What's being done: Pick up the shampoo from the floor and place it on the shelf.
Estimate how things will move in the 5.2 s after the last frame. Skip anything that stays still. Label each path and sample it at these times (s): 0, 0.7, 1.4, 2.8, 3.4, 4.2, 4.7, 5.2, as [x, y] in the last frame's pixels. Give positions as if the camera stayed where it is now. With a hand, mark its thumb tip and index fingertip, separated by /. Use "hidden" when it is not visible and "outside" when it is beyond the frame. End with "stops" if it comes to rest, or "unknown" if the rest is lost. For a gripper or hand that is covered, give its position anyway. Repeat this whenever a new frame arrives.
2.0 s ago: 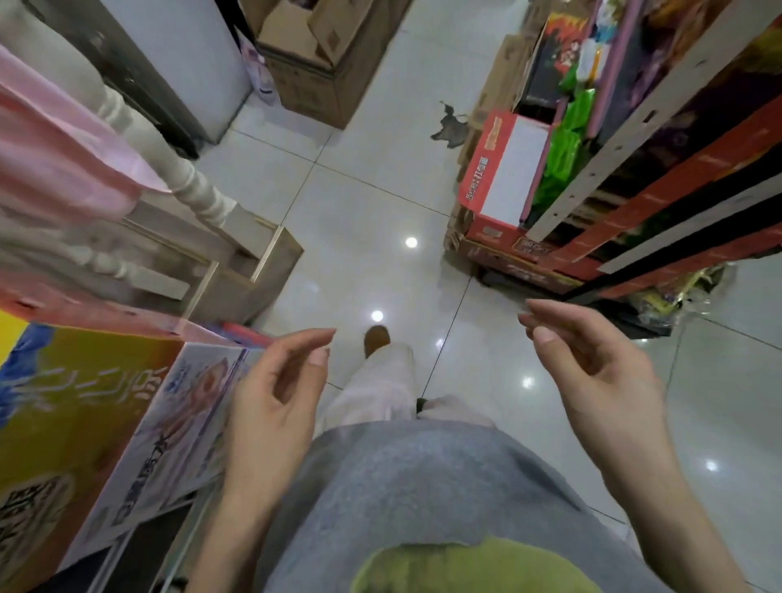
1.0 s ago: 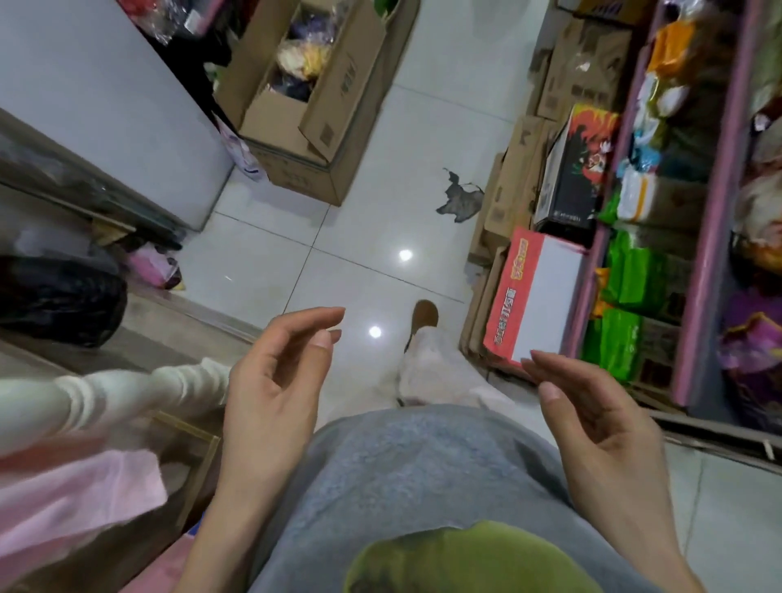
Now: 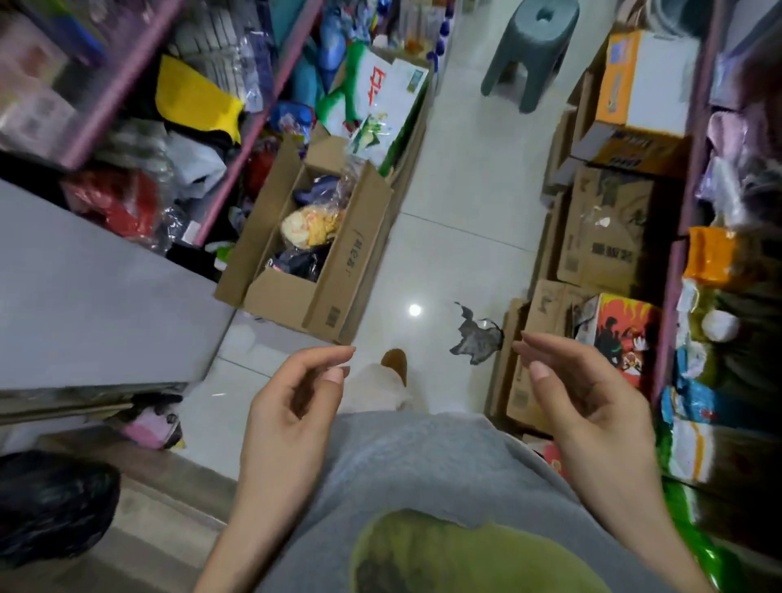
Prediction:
white pump shampoo bottle with pink flower: hidden [443, 33] [443, 33] [443, 33] [443, 33] [444, 32] [445, 31] [457, 5]
left hand: [342, 368]/[356, 355] [441, 22]/[458, 6] outside outside outside outside [446, 32]/[435, 33] outside/[443, 1]
right hand: [535, 369]/[523, 341] [589, 84]/[590, 44] outside outside outside outside [454, 13]/[443, 18] [461, 3]/[447, 3]

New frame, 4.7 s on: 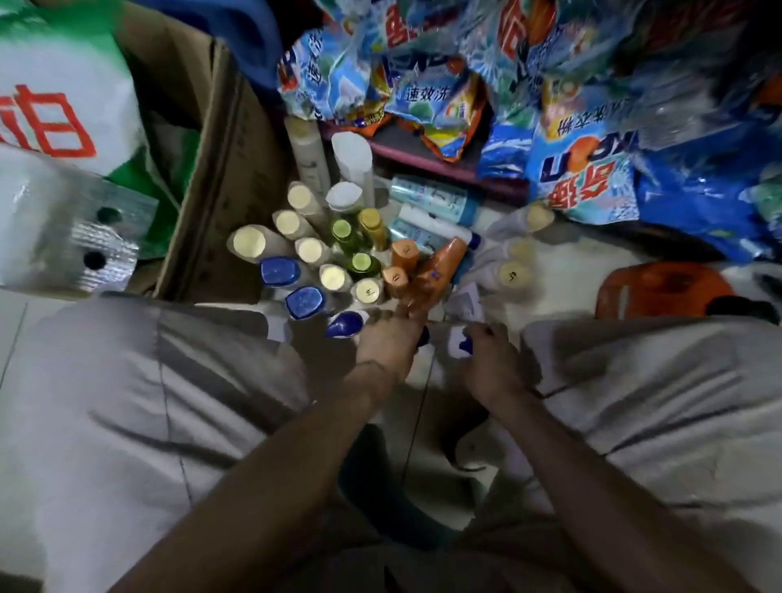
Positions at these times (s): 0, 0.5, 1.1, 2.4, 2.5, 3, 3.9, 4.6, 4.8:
white pump shampoo bottle with pink flower: [417, 336] [430, 367] [469, 393] outside outside outside outside hidden hidden
white pump shampoo bottle with lemon label: [462, 333] [463, 357] [463, 357] outside outside outside outside stops
left hand: [411, 339]/[417, 307] [442, 355]/[445, 324] [514, 430]/[498, 361] outside outside outside outside unknown
right hand: [468, 358]/[465, 326] [432, 384]/[446, 336] [492, 346]/[514, 283] unknown

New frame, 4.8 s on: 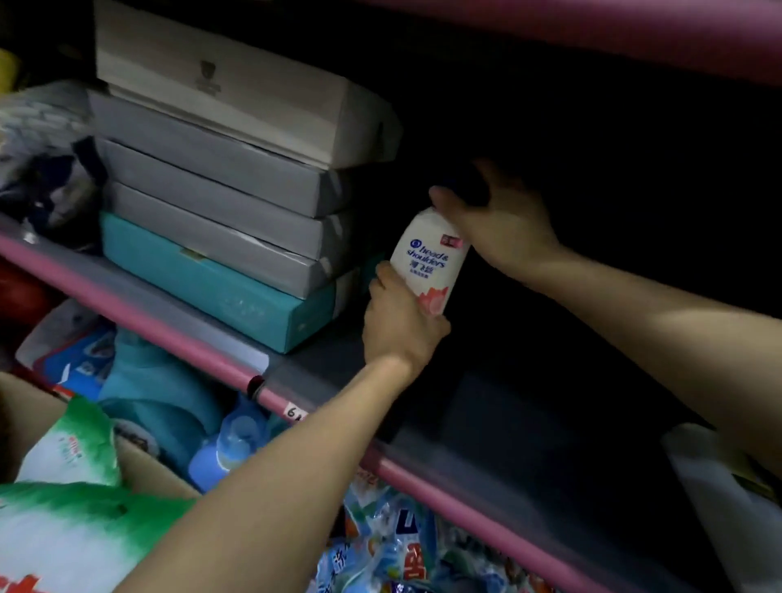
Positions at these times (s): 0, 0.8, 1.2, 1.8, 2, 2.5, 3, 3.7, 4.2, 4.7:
white pump shampoo bottle with pink flower: [426, 269] [429, 241] [428, 243] [428, 252] stops
white pump shampoo bottle with lemon label: [729, 507] [729, 507] [729, 507] [729, 507] [760, 525] [757, 538] outside outside outside hidden
left hand: [444, 319]/[398, 275] [442, 280]/[403, 253] [444, 286]/[399, 255] [635, 480]/[621, 448] outside/[710, 585] outside outside outside outside unknown
right hand: [434, 182]/[465, 154] [436, 181]/[457, 138] [435, 190]/[458, 148] [656, 522]/[689, 443] outside/[777, 525] outside unknown

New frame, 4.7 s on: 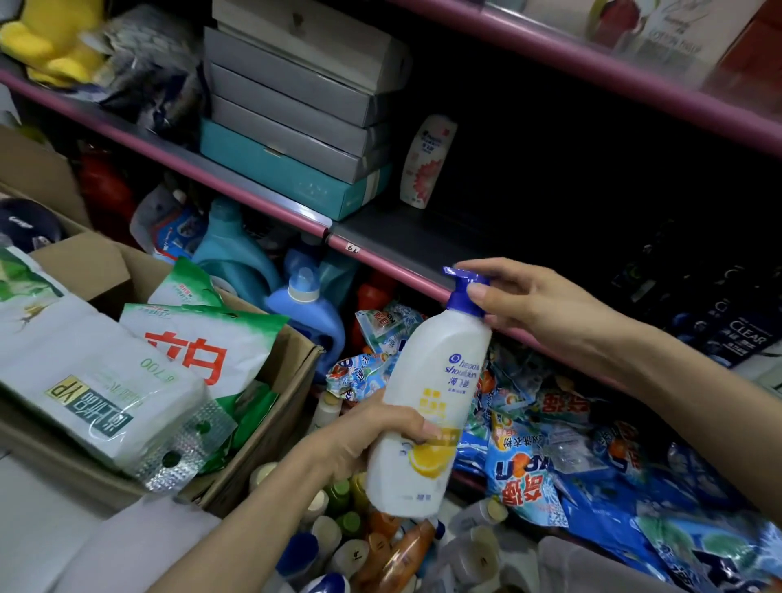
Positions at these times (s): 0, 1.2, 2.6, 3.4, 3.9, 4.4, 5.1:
white pump shampoo bottle with lemon label: [430, 403] [427, 418] [426, 180] hidden hidden hidden [418, 187]
left hand: [433, 444]/[451, 422] [431, 410]/[459, 410] [441, 234]/[395, 200] unknown
right hand: [462, 289]/[449, 270] [462, 273]/[437, 283] [438, 113]/[442, 118] unknown

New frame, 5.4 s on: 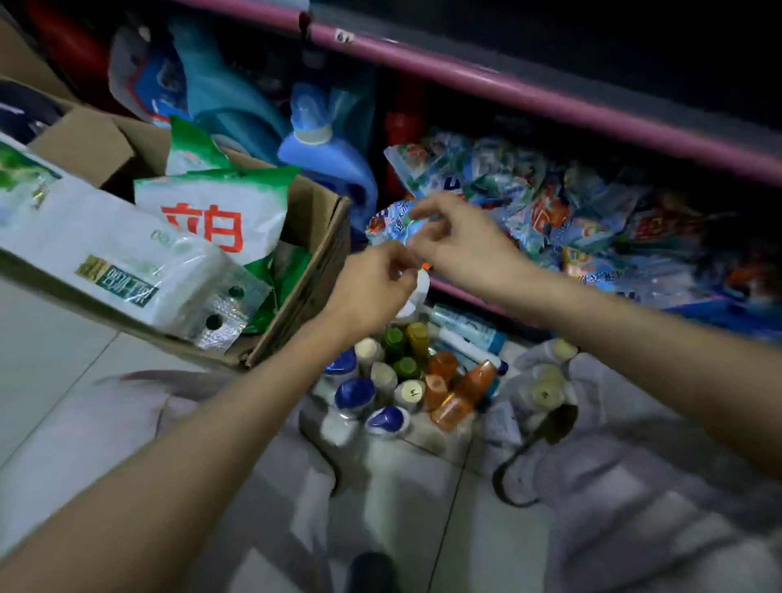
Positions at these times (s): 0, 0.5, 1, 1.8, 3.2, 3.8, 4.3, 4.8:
white pump shampoo bottle with pink flower: [387, 422] [387, 422] [388, 425] [555, 373] [606, 358] [580, 358] outside outside
white shampoo bottle with blue flip cap: [354, 399] [354, 399] [361, 400] [400, 391] [727, 49] stops
left hand: [412, 271]/[418, 268] [368, 425]/[375, 408] [363, 415]/[369, 378] [387, 361]/[360, 344] [637, 387]/[602, 304] [639, 358]/[575, 297] [583, 98]/[502, 12] outside
right hand: [411, 241]/[407, 217] [395, 427]/[391, 402] [379, 437]/[382, 409] [598, 300]/[617, 324] [719, 262]/[690, 276] [647, 302]/[613, 275] outside outside

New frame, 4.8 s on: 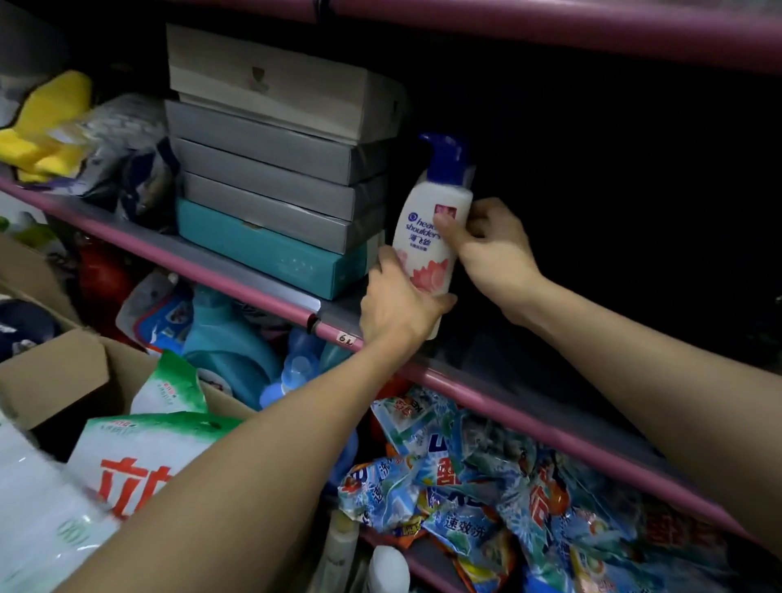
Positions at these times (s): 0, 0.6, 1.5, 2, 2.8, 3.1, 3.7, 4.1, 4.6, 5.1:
white pump shampoo bottle with pink flower: [428, 245] [426, 226] [421, 223] [415, 226] stops
white shampoo bottle with blue flip cap: [688, 386] [688, 386] [688, 386] [688, 386] [740, 408] [765, 349] [642, 322] [633, 330] [622, 304] [445, 246]
left hand: [456, 295]/[400, 256] [424, 251]/[394, 237] [429, 252]/[395, 243] [577, 348]/[569, 337] outside outside [772, 245]/[731, 251] [775, 228]/[697, 239] [692, 397]/[598, 294] [470, 305]/[415, 263]
right hand: [432, 218]/[454, 211] [414, 248]/[431, 233] [415, 246]/[429, 228] [584, 354]/[568, 316] outside outside [735, 293]/[765, 264] [708, 277]/[708, 264] [665, 278]/[690, 256] [465, 193]/[479, 152]

